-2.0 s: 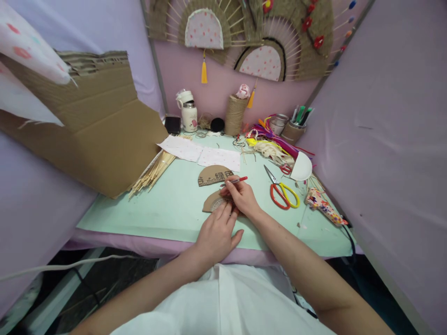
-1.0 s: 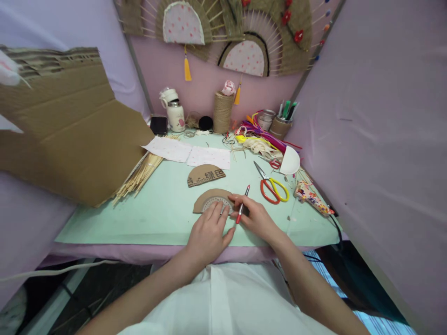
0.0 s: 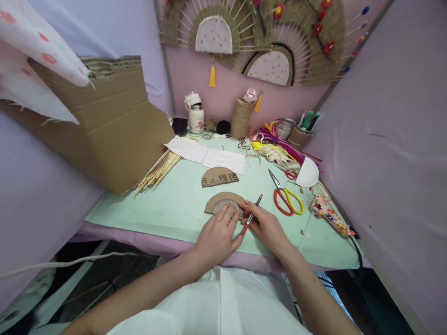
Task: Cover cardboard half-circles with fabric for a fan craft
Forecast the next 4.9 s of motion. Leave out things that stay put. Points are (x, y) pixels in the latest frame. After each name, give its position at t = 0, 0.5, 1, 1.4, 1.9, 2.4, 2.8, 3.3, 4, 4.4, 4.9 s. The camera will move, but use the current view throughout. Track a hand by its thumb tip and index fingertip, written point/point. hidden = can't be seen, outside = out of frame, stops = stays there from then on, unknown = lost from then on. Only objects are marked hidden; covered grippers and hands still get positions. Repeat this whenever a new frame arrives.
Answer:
red and grey pen: (252, 214) (252, 214) (280, 206) (259, 214) (258, 215) (258, 215) (286, 208) (281, 200) (242, 175) (221, 185) (215, 190)
right hand: (247, 218)/(239, 212) (248, 218)/(238, 207) (267, 202)/(271, 207) (247, 218)/(252, 217) (246, 219)/(249, 220) (246, 219)/(251, 220) (278, 200)/(272, 203) (270, 196)/(264, 194) (232, 175)/(232, 181) (214, 192)/(215, 191) (209, 198)/(210, 198)

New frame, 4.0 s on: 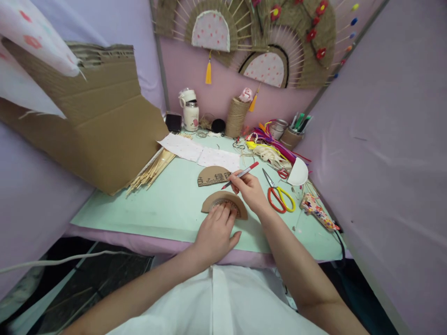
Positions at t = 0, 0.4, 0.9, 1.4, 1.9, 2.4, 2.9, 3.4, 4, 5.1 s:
red and grey pen: (240, 175) (219, 184) (212, 189) (211, 191) (213, 189) (222, 186) (234, 186) (247, 194) (256, 219) (261, 210)
right hand: (230, 175)/(230, 181) (212, 191)/(213, 191) (207, 198)/(208, 197) (208, 199)/(207, 200) (209, 197)/(210, 197) (215, 191)/(216, 192) (227, 189)/(227, 192) (239, 195)/(239, 197) (247, 217)/(246, 222) (250, 207)/(248, 209)

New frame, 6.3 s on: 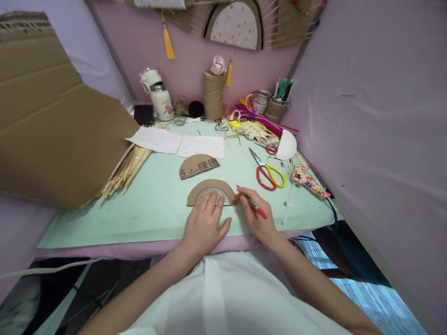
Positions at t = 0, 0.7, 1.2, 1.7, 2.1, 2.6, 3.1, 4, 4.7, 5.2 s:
red and grey pen: (253, 204) (244, 206) (247, 207) (248, 213) (257, 153) (232, 181) (227, 156) (238, 139) stops
clear plastic protractor: (213, 196) (209, 212) (216, 223) (220, 215) (241, 149) (233, 158) stops
plain cardboard half-circle: (212, 193) (210, 193) (211, 193) (212, 193) (212, 193) (209, 193) (200, 156) (198, 137) (194, 134) (194, 134)
left hand: (227, 216)/(223, 197) (215, 226)/(220, 214) (213, 235)/(223, 226) (221, 233)/(233, 223) (194, 183)/(193, 171) (187, 182)/(189, 176) (184, 153)/(184, 150) (179, 137)/(180, 130) (174, 135)/(176, 132) (175, 135)/(177, 132)
right hand: (242, 198)/(237, 191) (239, 202)/(231, 195) (241, 202)/(234, 194) (231, 214)/(233, 211) (247, 149)/(251, 145) (219, 198)/(222, 179) (208, 174)/(219, 153) (220, 135)/(228, 137) (222, 132)/(229, 137) (220, 135)/(229, 138)

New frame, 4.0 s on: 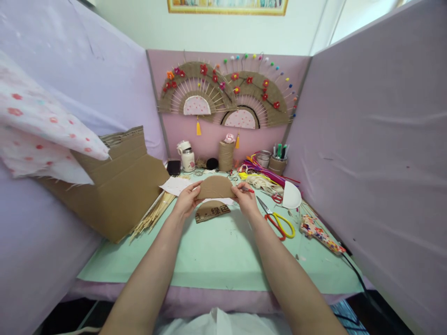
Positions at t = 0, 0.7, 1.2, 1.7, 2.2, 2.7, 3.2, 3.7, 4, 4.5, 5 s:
red and grey pen: (247, 190) (246, 191) (246, 192) (245, 192) (245, 193) (253, 202) (262, 234) (255, 238) stops
plain cardboard half-circle: (216, 188) (213, 186) (213, 186) (213, 186) (214, 191) (222, 235) (221, 235) (217, 236) stops
left hand: (202, 187)/(203, 182) (199, 185)/(200, 183) (199, 186)/(200, 183) (200, 186)/(200, 183) (205, 187)/(205, 184) (214, 229)/(214, 218) (216, 240)/(222, 234) (225, 252)/(232, 248) stops
right hand: (232, 187)/(238, 188) (234, 185)/(239, 188) (232, 187)/(239, 189) (233, 187)/(239, 189) (232, 188)/(239, 189) (245, 199)/(250, 199) (246, 230)/(243, 231) (242, 237)/(245, 242) stops

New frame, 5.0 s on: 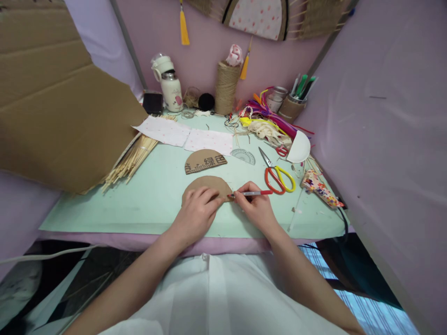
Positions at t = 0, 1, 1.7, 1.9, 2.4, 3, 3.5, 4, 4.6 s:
left hand: (215, 204)/(225, 200) (216, 204)/(225, 200) (215, 204)/(225, 200) (216, 205)/(225, 201) (215, 205)/(225, 200) (189, 199)/(185, 178) (200, 207)/(188, 176) (195, 202)/(185, 175) (195, 201)/(184, 177)
right hand: (236, 192)/(239, 197) (236, 193)/(240, 200) (236, 194)/(241, 200) (236, 194)/(241, 201) (237, 195)/(242, 200) (239, 192)/(242, 197) (238, 191)/(240, 195) (242, 185)/(240, 185) (242, 185)/(240, 186)

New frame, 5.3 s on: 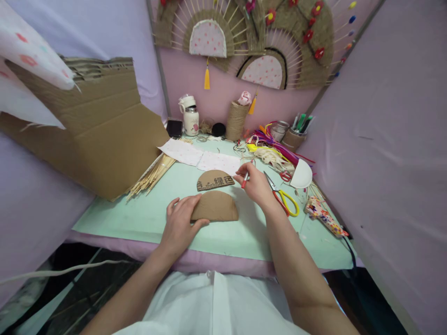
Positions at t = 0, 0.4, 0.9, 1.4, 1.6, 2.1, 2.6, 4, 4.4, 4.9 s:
red and grey pen: (247, 176) (223, 178) (232, 171) (260, 170) (255, 172) (251, 174) (245, 151) (226, 144) stops
plain cardboard half-circle: (215, 207) (215, 206) (215, 206) (215, 205) (215, 205) (218, 201) (222, 189) (197, 149) (204, 156) (228, 191)
cardboard half-circle with printed characters: (215, 181) (212, 180) (221, 163) (261, 165) stops
white fabric piece with pink dots: (219, 163) (219, 163) (219, 163) (219, 163) (219, 163) (219, 163) (219, 163) (218, 163) (219, 193) (228, 212)
left hand: (205, 217)/(203, 196) (205, 217)/(202, 197) (205, 215)/(201, 196) (204, 214)/(201, 195) (205, 214)/(200, 195) (208, 208)/(205, 190) (216, 194)/(216, 176) (193, 162)/(184, 152) (199, 167)/(189, 153) (217, 199)/(213, 179)
right hand: (235, 176)/(238, 174) (216, 190)/(218, 179) (228, 168)/(225, 166) (265, 170)/(263, 163) (252, 173)/(254, 168) (252, 176)/(251, 172) (251, 152)/(246, 149) (216, 184)/(221, 168) (215, 234)/(220, 204) (229, 258)/(232, 222)

